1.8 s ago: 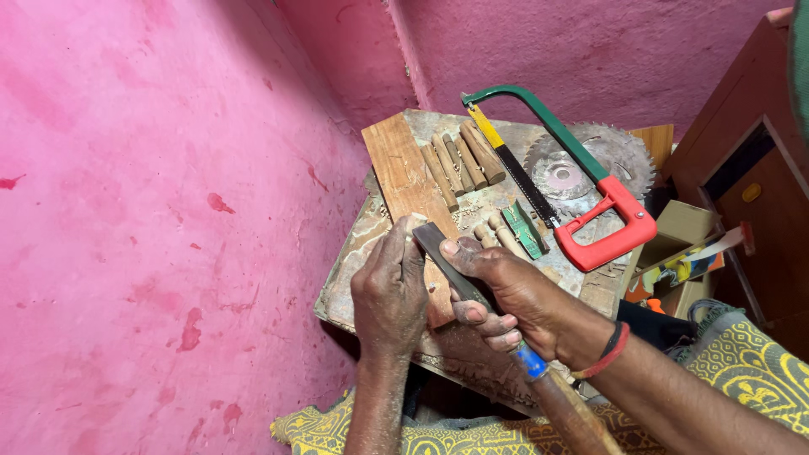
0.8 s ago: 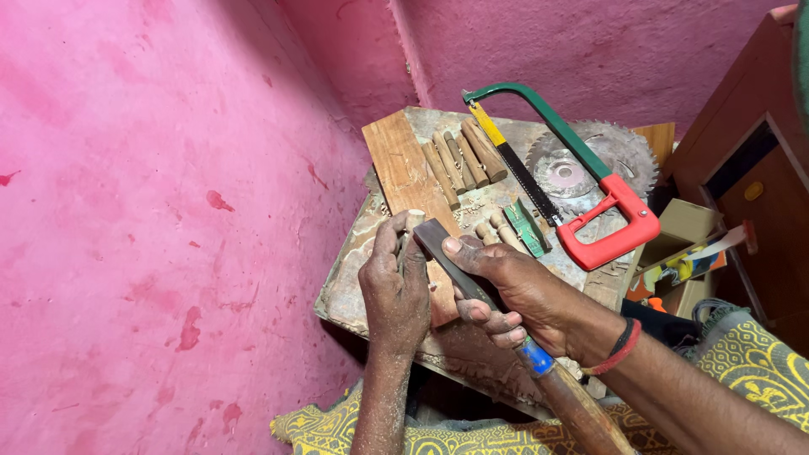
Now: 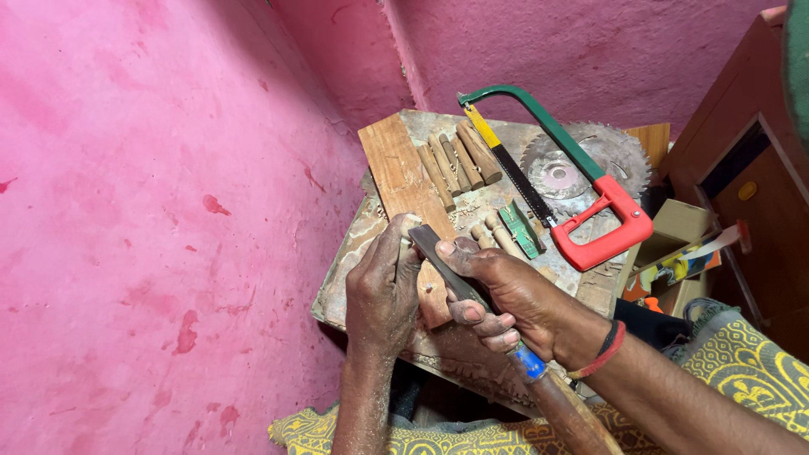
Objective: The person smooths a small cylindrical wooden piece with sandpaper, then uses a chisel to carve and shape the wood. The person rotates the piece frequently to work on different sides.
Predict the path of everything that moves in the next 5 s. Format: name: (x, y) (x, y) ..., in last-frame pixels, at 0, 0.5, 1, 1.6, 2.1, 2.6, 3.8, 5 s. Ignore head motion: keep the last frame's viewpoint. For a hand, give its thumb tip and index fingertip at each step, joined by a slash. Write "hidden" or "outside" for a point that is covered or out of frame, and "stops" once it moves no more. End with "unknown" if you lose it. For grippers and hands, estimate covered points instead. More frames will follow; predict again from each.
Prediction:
chisel with wooden handle and blue collar: (525, 359) (524, 357) (530, 353) (505, 364) (527, 346) (532, 350) (530, 339) (527, 288)
small cylindrical wooden piece: (406, 238) (408, 233) (403, 239) (412, 238) (402, 231) (404, 234) (401, 229) (456, 253)
left hand: (419, 249)/(402, 213) (420, 248)/(402, 207) (414, 250)/(399, 220) (427, 247)/(419, 227) (410, 237)/(406, 229) (415, 239)/(406, 213) (412, 234)/(409, 228) (461, 252)/(454, 237)
right hand: (448, 244)/(447, 279) (450, 241)/(458, 286) (447, 245)/(449, 273) (456, 229)/(458, 276) (454, 233)/(463, 277) (450, 243)/(453, 277) (460, 227)/(470, 270) (480, 183)/(483, 228)

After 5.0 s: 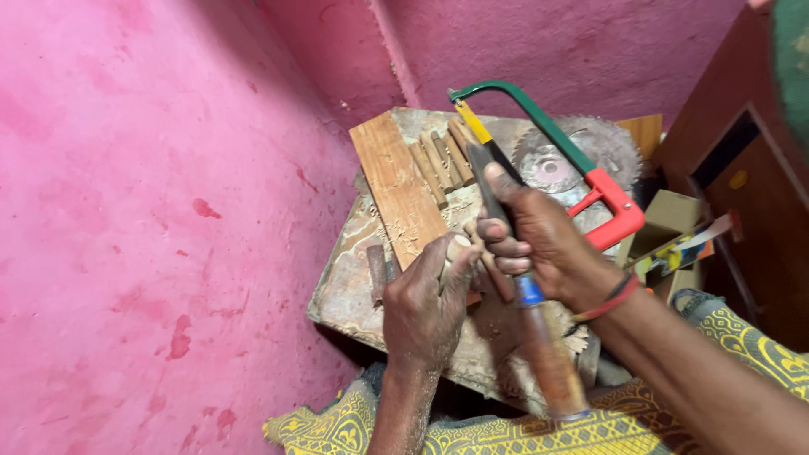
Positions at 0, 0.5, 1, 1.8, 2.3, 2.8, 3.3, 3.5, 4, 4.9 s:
chisel with wooden handle and blue collar: (526, 287) (524, 351) (527, 350) (531, 323) (526, 354) (527, 353) (530, 352) (522, 342) (551, 316) (535, 350)
small cylindrical wooden piece: (454, 254) (395, 240) (397, 244) (404, 232) (398, 232) (399, 233) (400, 233) (433, 256) (395, 230) (399, 242)
left hand: (458, 252)/(451, 238) (412, 238)/(399, 218) (409, 246)/(404, 223) (412, 235)/(409, 224) (405, 238)/(406, 225) (408, 241)/(406, 225) (410, 243)/(405, 226) (460, 254)/(457, 244) (398, 238)/(404, 218) (413, 244)/(406, 220)
right hand: (475, 182)/(480, 227) (443, 238)/(440, 271) (440, 242)/(443, 276) (472, 207)/(479, 255) (442, 245)/(443, 271) (444, 244)/(445, 273) (449, 246)/(457, 285) (465, 224)/(464, 249) (482, 206)/(491, 252) (447, 242)/(457, 288)

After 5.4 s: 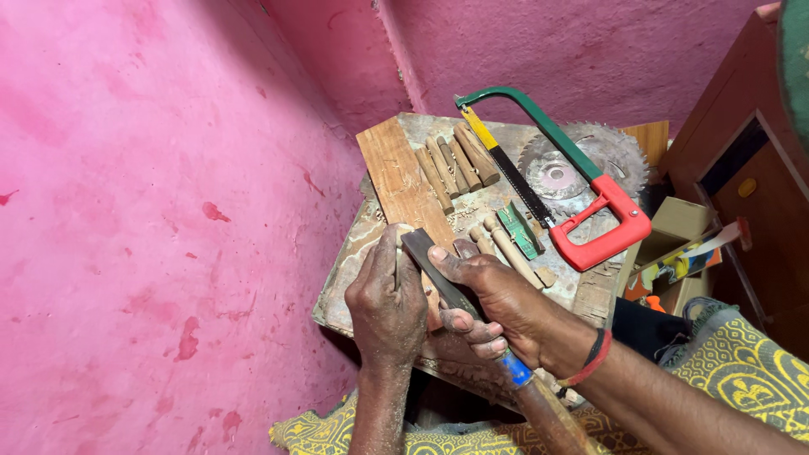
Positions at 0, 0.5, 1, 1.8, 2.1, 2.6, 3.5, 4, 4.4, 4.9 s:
chisel with wooden handle and blue collar: (513, 367) (525, 352) (525, 361) (501, 369) (527, 317) (526, 358) (502, 369) (534, 333) (526, 358) (526, 360)
right hand: (443, 242)/(439, 273) (451, 242)/(459, 281) (441, 252)/(440, 278) (445, 236)/(444, 278) (488, 203)/(492, 244) (443, 252)/(446, 286) (439, 253)/(442, 301) (477, 220)/(485, 262) (444, 251)/(448, 288) (444, 254)/(448, 285)

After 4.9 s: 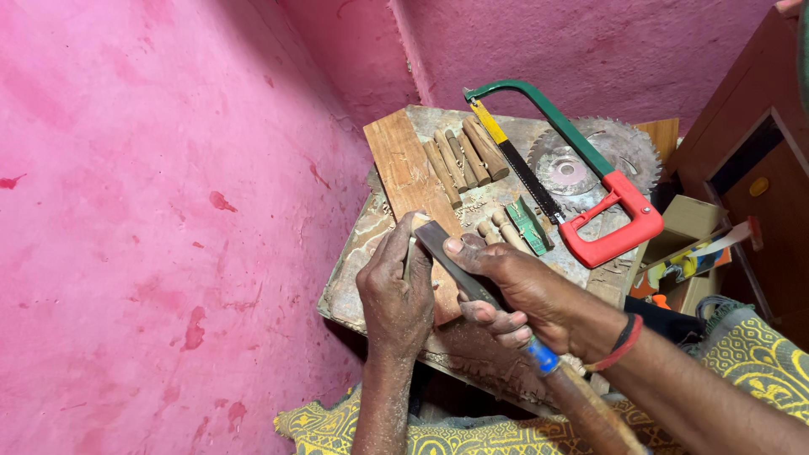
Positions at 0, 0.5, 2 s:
chisel with wooden handle and blue collar: (540, 354) (514, 363) (531, 355)

